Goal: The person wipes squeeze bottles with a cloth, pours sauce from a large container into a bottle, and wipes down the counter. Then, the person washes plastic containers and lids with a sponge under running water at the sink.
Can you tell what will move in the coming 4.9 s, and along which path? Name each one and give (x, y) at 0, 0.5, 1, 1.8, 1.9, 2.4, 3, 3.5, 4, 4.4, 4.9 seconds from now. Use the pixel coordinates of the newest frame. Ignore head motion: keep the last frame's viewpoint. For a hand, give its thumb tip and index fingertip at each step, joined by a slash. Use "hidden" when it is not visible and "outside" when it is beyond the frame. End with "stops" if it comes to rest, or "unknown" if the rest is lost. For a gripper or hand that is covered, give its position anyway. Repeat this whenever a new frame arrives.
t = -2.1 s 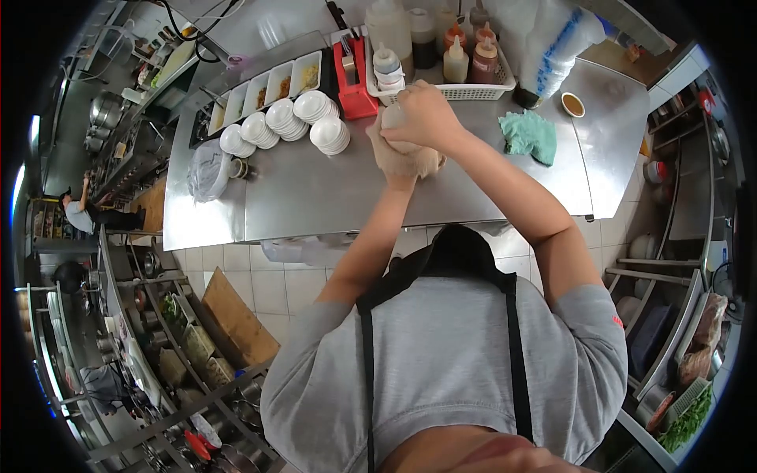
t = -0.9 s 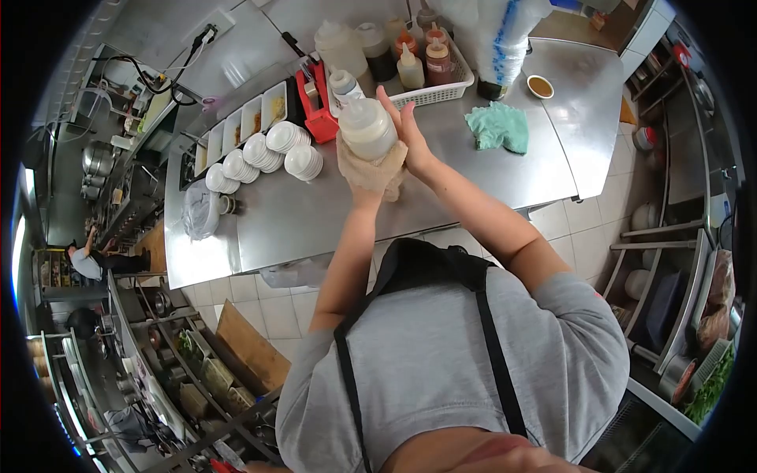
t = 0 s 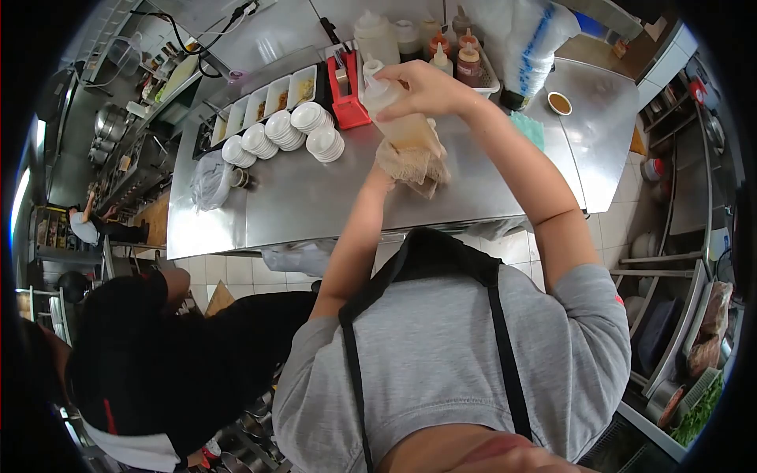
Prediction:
clear squeeze bottle with amber sauce: (400, 116) (397, 99) (413, 69) stops
beige cloth: (412, 164) (398, 167) (354, 202) (561, 180) (577, 189) (549, 172) (447, 147) (430, 184) (404, 184) (265, 197) (311, 193)
mint green cloth: (529, 129) (529, 129) (529, 129) (529, 129) (529, 129) (529, 129) (529, 129) (529, 129) (509, 127) (511, 127) (408, 182)
left hand: (414, 138)/(415, 122) (411, 142)/(413, 134) (377, 198)/(361, 178) (588, 199)/(583, 168) (589, 208)/(595, 186) (513, 136)/(529, 132) (390, 151)/(361, 135) (357, 161)/(330, 158) (416, 189)/(410, 168) (276, 191)/(261, 184) (330, 192)/(316, 174)
right hand: (384, 114)/(380, 77) (386, 85)/(377, 64) (398, 53)/(401, 30) (616, 164)/(619, 153) (621, 180)/(624, 172) (614, 154)/(603, 150) (524, 125)/(525, 128) (467, 164)/(477, 145) (504, 134)/(512, 117) (499, 134)/(507, 120) (437, 191)/(424, 184)

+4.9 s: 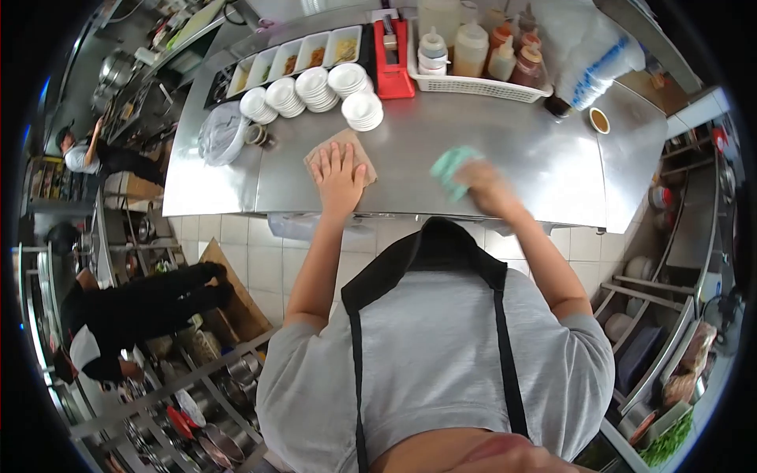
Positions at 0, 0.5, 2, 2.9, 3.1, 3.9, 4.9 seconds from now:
beige cloth: (341, 162) (408, 168) (437, 131) stops
mint green cloth: (455, 170) (543, 128) (492, 142) (493, 122) stops
left hand: (362, 165)/(349, 143) (430, 182)/(429, 153) (465, 152)/(463, 123) (432, 186)/(426, 156) (449, 224)/(448, 197) (397, 335)/(389, 329) (372, 278)/(369, 278)
right hand: (478, 184)/(466, 174) (581, 123)/(562, 113) (485, 148)/(496, 126) (532, 214)/(537, 200) (580, 206)/(581, 200) (570, 88)/(607, 88) (427, 85)/(425, 71)

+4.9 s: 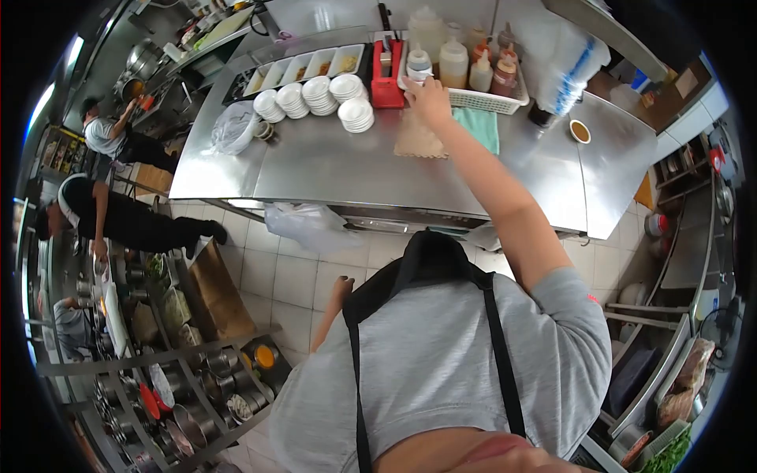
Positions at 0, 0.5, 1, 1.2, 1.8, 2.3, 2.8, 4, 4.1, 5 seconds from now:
left hand: (356, 280)/(353, 281) (353, 318)/(349, 321) (378, 273)/(373, 271) (415, 265)/(411, 262) (419, 284)/(413, 283) (428, 276)/(422, 277) (495, 269)/(488, 269) (637, 206)/(632, 207) (652, 207)/(647, 208) (711, 202)/(712, 203)
right hand: (410, 92)/(409, 80) (421, 83)/(425, 78) (527, 168)/(526, 159) (570, 252)/(572, 245) (525, 325)/(522, 327) (529, 321)/(525, 322) (542, 352)/(539, 353) (695, 259)/(693, 258) (709, 260)/(708, 259) (709, 297)/(707, 303)

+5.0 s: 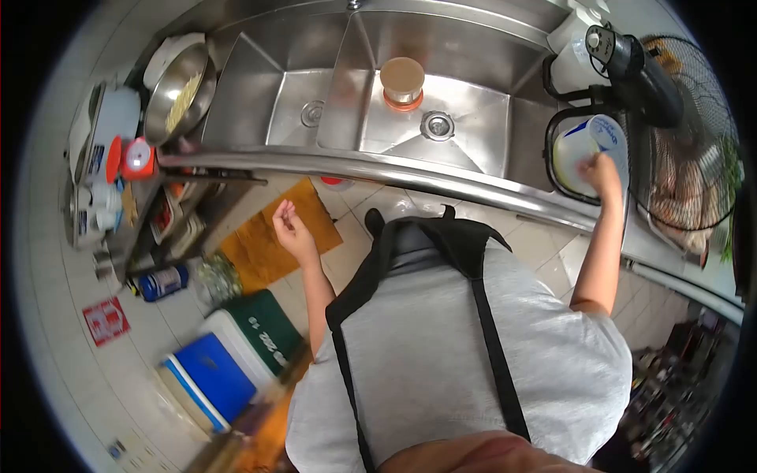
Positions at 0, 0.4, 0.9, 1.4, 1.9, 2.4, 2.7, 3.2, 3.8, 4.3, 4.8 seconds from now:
plastic soap tub with blue label: (588, 155) (556, 128) (473, 125) (475, 139) stops
green sponge: hidden hidden (471, 118) (475, 109) (472, 122) (470, 134) (476, 137) (424, 63) (429, 63) (428, 53) (423, 62)
metal spoon: hidden hidden hidden hidden hidden hidden (408, 74) (412, 86) (419, 61) (420, 56) (418, 78)
left hand: (290, 212)/(285, 202) (279, 119)/(282, 111) (374, 22)/(371, 14) (393, 77)/(389, 71) (386, 74)/(390, 79) (417, 78)/(420, 83) (411, 77)/(417, 83) (424, 83)/(428, 87) (419, 66)/(422, 70) (419, 62)/(421, 77) (416, 48)/(420, 57)
right hand: (578, 161)/(586, 163) (556, 153)/(561, 148) (457, 131)/(459, 132) (403, 80)/(408, 78) (390, 83)/(393, 83) (471, 134)/(475, 130) (459, 145)/(468, 132) (417, 72)/(420, 64) (437, 54)/(435, 59) (429, 47)/(424, 52) (418, 55)/(415, 66)

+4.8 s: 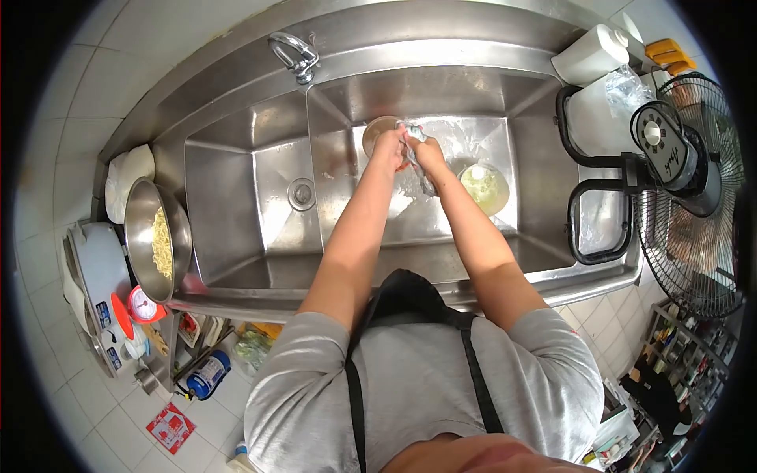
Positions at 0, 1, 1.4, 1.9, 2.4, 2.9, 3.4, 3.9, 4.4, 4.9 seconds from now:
green sponge: (415, 140) (449, 205) (437, 165) (414, 157) (395, 150) (380, 145) (387, 127) (396, 106) (392, 125) (412, 179)
metal spoon: (415, 166) (422, 170) (416, 193) (397, 211) stops
round clear plastic container: (382, 137) (382, 137) (382, 137) (389, 139) (387, 144) (396, 143) (396, 147) stops
left hand: (400, 118)/(407, 124) (401, 131)/(412, 135) (414, 191)/(411, 192) (360, 151)/(375, 157) (357, 143)/(372, 142) (372, 151)/(388, 151) (379, 157)/(372, 150) (372, 137)/(364, 126) (375, 129)/(376, 125) (374, 141)/(373, 135)
right hand: (406, 130)/(405, 143) (437, 193)/(443, 200) (441, 146)/(426, 146) (377, 159)/(382, 156) (379, 158)/(384, 152) (371, 135)/(373, 142) (384, 158)/(382, 156) (394, 119)/(396, 114) (389, 131)/(396, 127) (407, 160)/(415, 170)

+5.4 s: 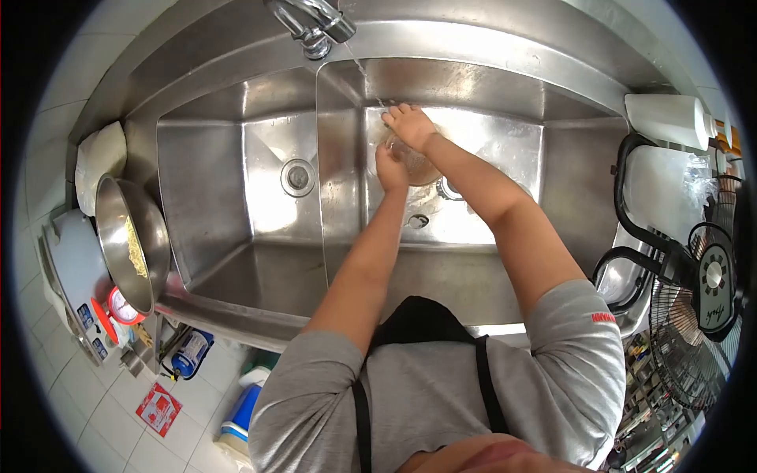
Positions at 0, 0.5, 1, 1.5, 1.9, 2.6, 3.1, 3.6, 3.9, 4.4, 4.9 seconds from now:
green sponge: (430, 163) (425, 135) (404, 161) (413, 166) (419, 170) (412, 143) (418, 141) (415, 156) (429, 144) (427, 138) (410, 154)
round clear plastic container: (414, 156) (418, 156) (422, 153) (418, 155) (419, 158) (426, 157) (430, 158) (439, 166) (440, 162) stops
left hand: (397, 148)/(394, 138) (395, 153)/(389, 139) (390, 138)/(392, 132) (394, 147)/(394, 131) (407, 175)/(404, 171) (411, 174)/(401, 154) (399, 152)/(400, 132) (399, 157)/(405, 131) (403, 165)/(410, 137) (404, 170)/(402, 146) (405, 173)/(402, 144)
right hand: (399, 125)/(391, 116) (417, 139)/(424, 132) (398, 154)/(400, 146) (431, 163)/(433, 159) (416, 161)/(426, 154) (415, 129)/(416, 127) (424, 127)/(422, 129) (418, 140)/(420, 138) (442, 134)/(438, 133) (442, 137)/(439, 135) (415, 139)/(418, 139)

